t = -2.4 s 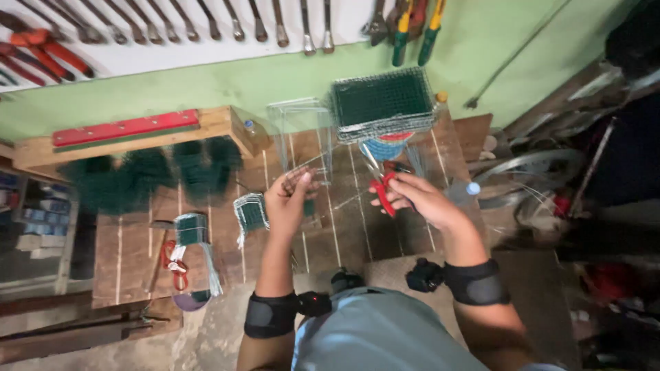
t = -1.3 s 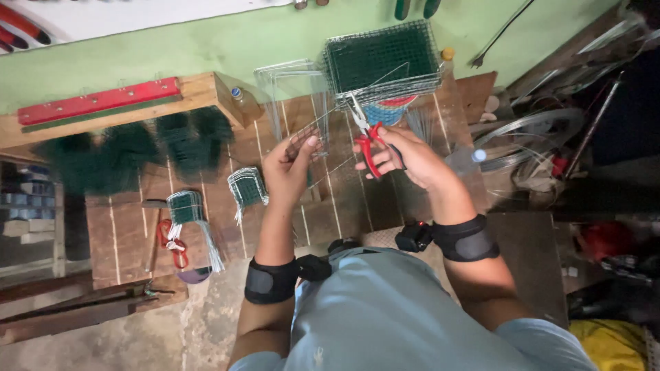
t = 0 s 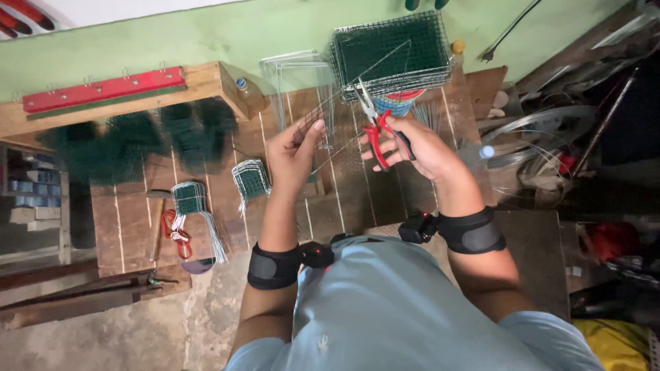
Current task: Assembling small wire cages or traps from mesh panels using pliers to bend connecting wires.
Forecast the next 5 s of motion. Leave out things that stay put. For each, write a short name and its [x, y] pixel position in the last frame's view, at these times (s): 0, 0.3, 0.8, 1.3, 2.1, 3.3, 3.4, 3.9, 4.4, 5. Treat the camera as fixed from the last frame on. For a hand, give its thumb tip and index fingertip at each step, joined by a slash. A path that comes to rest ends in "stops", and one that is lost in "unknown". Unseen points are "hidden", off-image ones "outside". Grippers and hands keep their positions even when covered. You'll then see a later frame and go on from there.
red-handled long-nose pliers: [376, 124] [375, 125] [373, 122] [374, 122] [376, 124] [394, 116] [393, 111] [385, 116] [383, 119] [381, 124]
wire-framed mesh panel: [356, 108] [355, 111] [353, 103] [355, 102] [358, 112] [346, 127] [347, 121] [351, 118] [352, 107] [362, 94]
left hand: [318, 125]/[318, 113] [319, 132]/[319, 120] [322, 130]/[319, 118] [322, 131]/[319, 118] [326, 136]/[325, 128] [309, 128]/[309, 119] [308, 125]/[308, 116] [314, 125]/[311, 117] stops
right hand: [392, 115]/[367, 128] [390, 118]/[365, 129] [390, 115]/[363, 128] [391, 117]/[361, 129] [391, 122]/[368, 128] [398, 123]/[394, 132] [396, 126]/[404, 132] [384, 131]/[392, 128] [391, 124]/[381, 126] [400, 116]/[367, 130]

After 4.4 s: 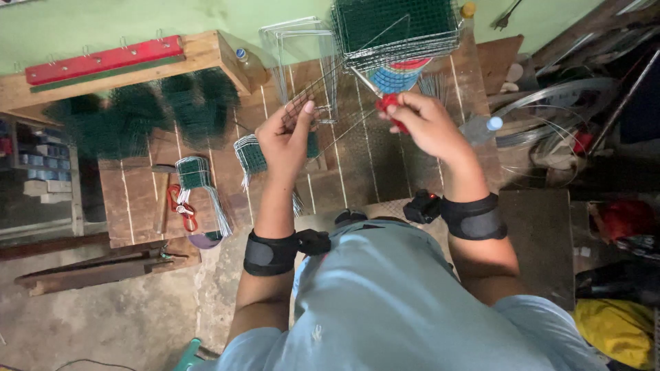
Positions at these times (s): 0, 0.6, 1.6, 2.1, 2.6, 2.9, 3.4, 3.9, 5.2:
red-handled long-nose pliers: [384, 101] [381, 106] [396, 106] [409, 124] [416, 122] [407, 113] [401, 96] [402, 95] [401, 89]
wire-framed mesh panel: [351, 88] [361, 73] [370, 59] [390, 83] [365, 69] [333, 57] [353, 59] [363, 64] [368, 73]
left hand: [309, 108]/[306, 97] [310, 106]/[309, 95] [318, 112]/[312, 93] [328, 119]/[316, 93] [282, 101]/[290, 84] [273, 104]/[280, 87] [324, 109]/[322, 96] [327, 116]/[328, 103] [326, 118]/[325, 106]
right hand: [392, 106]/[382, 108] [401, 98]/[367, 113] [417, 94]/[419, 117] [426, 109]/[393, 121] [435, 104]/[413, 122] [429, 93]/[410, 104] [419, 94]/[389, 91] [422, 101]/[391, 91] [420, 83]/[394, 94]

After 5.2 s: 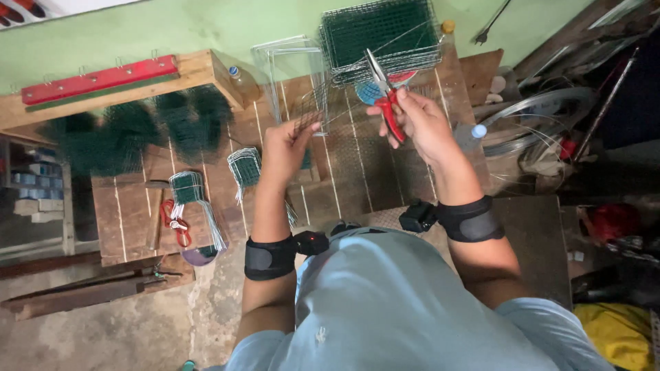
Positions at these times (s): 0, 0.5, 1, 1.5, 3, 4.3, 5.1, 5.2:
red-handled long-nose pliers: [388, 96] [385, 112] [376, 115] [384, 100] [362, 114] [372, 124] [368, 110] [368, 109]
wire-framed mesh panel: [356, 82] [326, 81] [322, 76] [326, 81] [346, 72] [325, 64] [318, 93] [318, 91]
left hand: [317, 126]/[316, 114] [263, 122]/[281, 99] [272, 120]/[267, 112] [281, 123]/[277, 111] [309, 125]/[305, 112] [273, 120]/[282, 97] [271, 104]/[260, 96] [270, 104]/[265, 102]
right hand: [405, 90]/[382, 101] [395, 96]/[385, 123] [394, 113]/[376, 128] [401, 99]/[375, 102] [384, 99]/[352, 119] [389, 109]/[380, 140] [379, 112]/[361, 116] [381, 109]/[363, 114]

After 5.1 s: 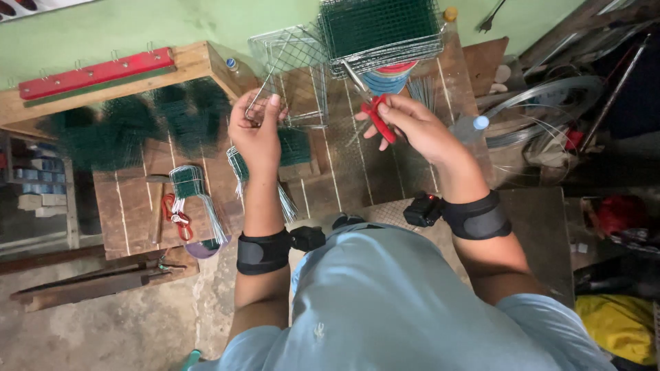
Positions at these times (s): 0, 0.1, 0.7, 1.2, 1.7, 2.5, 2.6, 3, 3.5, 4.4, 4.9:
red-handled long-nose pliers: [372, 104] [373, 103] [368, 110] [366, 109] [367, 104] [371, 115] [372, 116] [375, 119] [376, 113] [367, 113] [366, 113]
wire-framed mesh panel: [322, 88] [322, 85] [327, 101] [325, 99] [333, 86] [332, 101] [329, 104] [325, 108] [325, 103] [314, 104] [315, 106]
left hand: [274, 99]/[263, 91] [273, 99]/[268, 97] [281, 104]/[282, 101] [282, 107]/[283, 104] [297, 112]/[292, 105] [286, 109]/[271, 97] [286, 109]/[267, 92] [277, 102]/[274, 102] [279, 100]/[279, 99] [273, 106]/[274, 100] [281, 111]/[280, 104]
right hand: [384, 107]/[366, 111] [386, 103]/[368, 108] [383, 102]/[362, 117] [381, 101]/[365, 115] [381, 99]/[365, 110] [385, 102]/[386, 128] [386, 104]/[390, 127] [389, 110]/[379, 130] [392, 109]/[370, 116] [384, 106]/[363, 111] [382, 104]/[362, 116]

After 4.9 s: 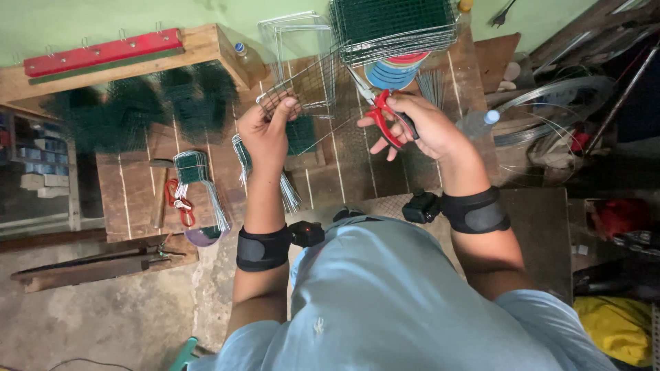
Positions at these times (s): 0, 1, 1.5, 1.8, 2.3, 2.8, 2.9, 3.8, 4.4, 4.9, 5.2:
red-handled long-nose pliers: [376, 105] [397, 106] [385, 104] [385, 99] [386, 94] [387, 92] [387, 92] [377, 112] [363, 114] [365, 114] [369, 111]
wire-framed mesh panel: [325, 96] [316, 100] [322, 94] [327, 95] [333, 82] [337, 83] [336, 82] [363, 86] [353, 93] [352, 82] [356, 64]
left hand: [290, 99]/[288, 92] [255, 91]/[258, 81] [274, 94]/[267, 96] [281, 98]/[271, 103] [288, 102]/[278, 109] [293, 103]/[282, 110] [292, 103]/[281, 110] [307, 102]/[306, 90] [300, 103]/[297, 95] [307, 112]/[302, 109] [305, 110]/[304, 109]
right hand: [394, 96]/[372, 108] [422, 99]/[382, 109] [412, 96]/[369, 105] [411, 89]/[369, 102] [416, 87]/[375, 102] [415, 85]/[381, 105] [413, 86]/[381, 107] [395, 102]/[375, 126] [383, 109]/[354, 120] [385, 106]/[354, 116] [389, 101]/[361, 124]

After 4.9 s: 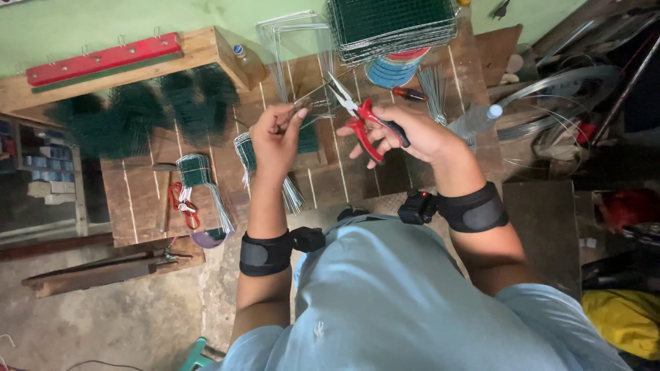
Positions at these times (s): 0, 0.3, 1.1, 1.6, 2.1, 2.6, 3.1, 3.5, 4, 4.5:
red-handled long-nose pliers: [359, 114] [362, 112] [366, 127] [389, 103] [382, 102] [367, 117] [426, 76] [429, 78] [386, 104] [374, 111]
wire-framed mesh panel: [345, 82] [348, 65] [315, 98] [328, 74] [343, 131] [353, 146] [352, 124] [337, 114] [328, 124] [323, 118]
left hand: [302, 114]/[297, 111] [299, 112]/[298, 112] [297, 122]/[298, 119] [280, 109]/[271, 105] [307, 125]/[295, 101] [323, 131]/[295, 85] [307, 121]/[275, 80] [297, 102]/[297, 93] [289, 96]/[288, 87] [286, 104]/[283, 93]
right hand: [378, 106]/[349, 117] [382, 101]/[355, 125] [382, 117]/[372, 143] [400, 111]/[382, 113] [362, 124]/[368, 100] [355, 132]/[359, 123] [400, 90]/[403, 82] [411, 91]/[413, 83] [406, 110]/[378, 110] [392, 116]/[371, 116]

